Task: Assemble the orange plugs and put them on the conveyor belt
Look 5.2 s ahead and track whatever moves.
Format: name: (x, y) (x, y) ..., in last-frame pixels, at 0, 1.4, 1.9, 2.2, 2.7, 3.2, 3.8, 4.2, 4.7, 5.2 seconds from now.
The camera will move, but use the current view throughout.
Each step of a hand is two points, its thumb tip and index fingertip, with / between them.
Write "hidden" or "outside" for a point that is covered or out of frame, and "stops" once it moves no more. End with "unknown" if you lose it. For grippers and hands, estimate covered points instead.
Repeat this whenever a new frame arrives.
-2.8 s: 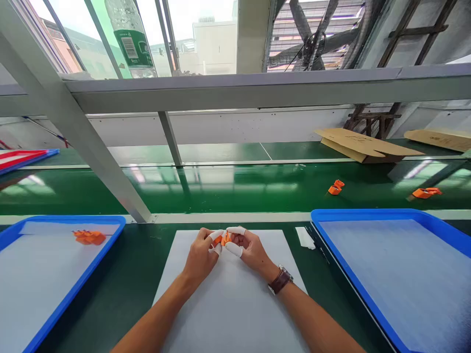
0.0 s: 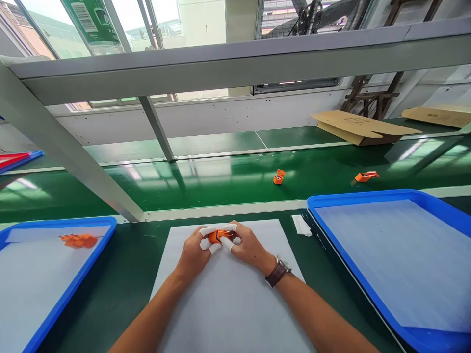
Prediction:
orange plug: (218, 236) (219, 237) (220, 238) (217, 235) (184, 227) (31, 269) (53, 250) stops
orange plug: (279, 177) (279, 177) (279, 177) (279, 177) (279, 177) (279, 177) (279, 177) (220, 186) (221, 237) (212, 239)
left hand: (218, 243)/(218, 230) (216, 241)/(218, 228) (219, 242)/(222, 235) (219, 242)/(220, 226) (181, 227)/(180, 219) (40, 256)/(39, 259) (193, 202)/(188, 192) (218, 193)/(217, 185) (220, 238)/(219, 226) (216, 247)/(218, 229)
right hand: (226, 240)/(218, 233) (224, 240)/(219, 232) (224, 241)/(217, 238) (227, 229)/(222, 231) (227, 231)/(225, 236) (223, 238)/(221, 235) (225, 233)/(221, 235) (227, 228)/(230, 215) (228, 235)/(225, 227) (222, 239)/(218, 231)

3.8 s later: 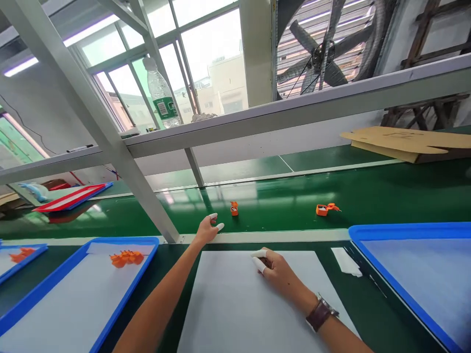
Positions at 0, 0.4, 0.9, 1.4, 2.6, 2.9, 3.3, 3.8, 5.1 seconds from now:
orange plug: (234, 209) (249, 211) (254, 260) (242, 261) (247, 262) (239, 255) (176, 242) (94, 273) (120, 255)
orange plug: (325, 209) (325, 209) (325, 209) (325, 209) (325, 209) (325, 209) (325, 209) (325, 209) (259, 256)
left hand: (222, 225)/(218, 215) (246, 217)/(245, 209) (250, 264)/(248, 251) (246, 273)/(247, 254) (250, 272)/(253, 256) (239, 256)/(245, 255) (181, 243)/(180, 235) (103, 255)/(100, 254) (244, 264)/(248, 252)
right hand: (255, 259)/(251, 261) (257, 254)/(259, 240) (258, 261)/(254, 252) (252, 266)/(248, 256) (252, 265)/(248, 259) (261, 246)/(255, 251) (255, 258)/(254, 267) (251, 266)/(251, 266) (259, 253)/(253, 255)

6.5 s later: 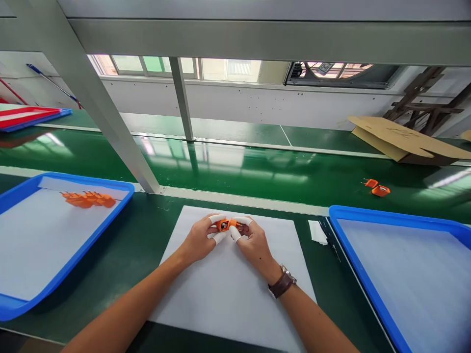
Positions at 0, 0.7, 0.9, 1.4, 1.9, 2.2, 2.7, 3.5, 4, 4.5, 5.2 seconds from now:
orange plug: (227, 225) (228, 227) (228, 226) (218, 214) (61, 205) (74, 213) (75, 214) (75, 214) (75, 214) hidden hidden
left hand: (223, 233)/(228, 218) (223, 232)/(230, 223) (226, 232)/(231, 220) (212, 209)/(224, 216) (91, 202)/(82, 199) (92, 216)/(80, 209) (218, 192)/(219, 187) (218, 200)/(220, 197) (91, 213)/(80, 201) (85, 218)/(93, 205) (85, 216)/(86, 207)
right hand: (233, 229)/(231, 221) (230, 230)/(228, 226) (238, 220)/(233, 226) (248, 213)/(236, 220) (238, 222)/(233, 231) (236, 224)/(233, 235) (240, 220)/(237, 228) (241, 220)/(237, 223) (239, 222)/(235, 227) stops

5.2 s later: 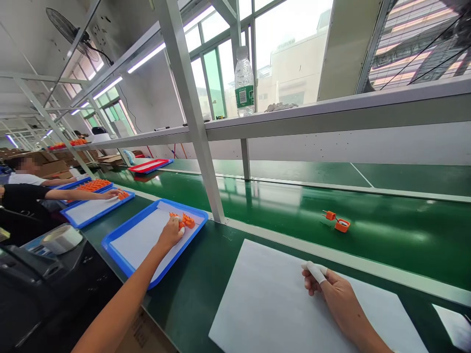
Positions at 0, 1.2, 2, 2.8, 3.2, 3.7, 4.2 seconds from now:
orange plug: (338, 222) (333, 209) (307, 268) (296, 265) (292, 265) (292, 261) (279, 244)
left hand: (182, 228)/(183, 222) (326, 215)/(319, 212) (290, 271)/(292, 259) (282, 277)/(290, 264) (283, 276)/(292, 269) (286, 275)/(290, 262) (274, 248)/(277, 248)
right hand: (309, 267)/(303, 272) (318, 253)/(316, 268) (299, 271)/(296, 264) (300, 275)/(295, 268) (296, 276)/(291, 269) (302, 265)/(296, 268) (308, 260)/(300, 266)

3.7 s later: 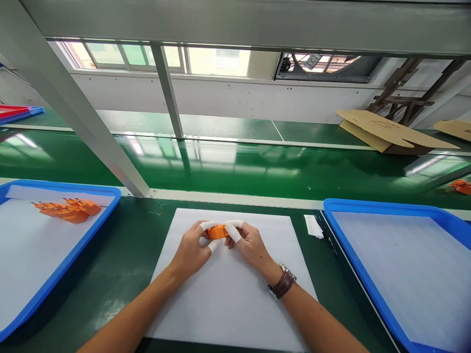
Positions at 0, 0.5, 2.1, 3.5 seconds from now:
orange plug: (218, 231) (203, 219) hidden hidden
left hand: (216, 239)/(219, 226) (202, 218)/(207, 216) (257, 231)/(248, 237) (253, 233)/(241, 243)
right hand: (229, 226)/(225, 229) (235, 220)/(229, 226) (247, 213)/(232, 218) (237, 217)/(235, 219)

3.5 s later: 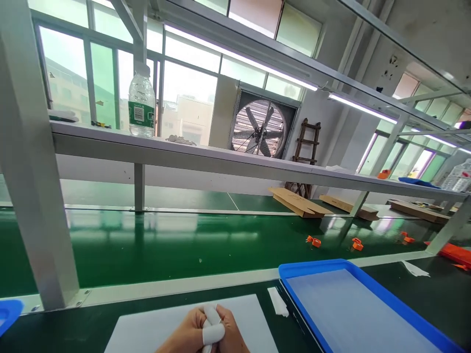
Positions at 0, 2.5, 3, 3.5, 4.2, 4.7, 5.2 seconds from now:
left hand: (224, 331)/outside (221, 339)/(203, 345) (223, 339)/(204, 345) (224, 338)/(203, 346) outside (217, 305)/(208, 329) (256, 267)/(254, 252)

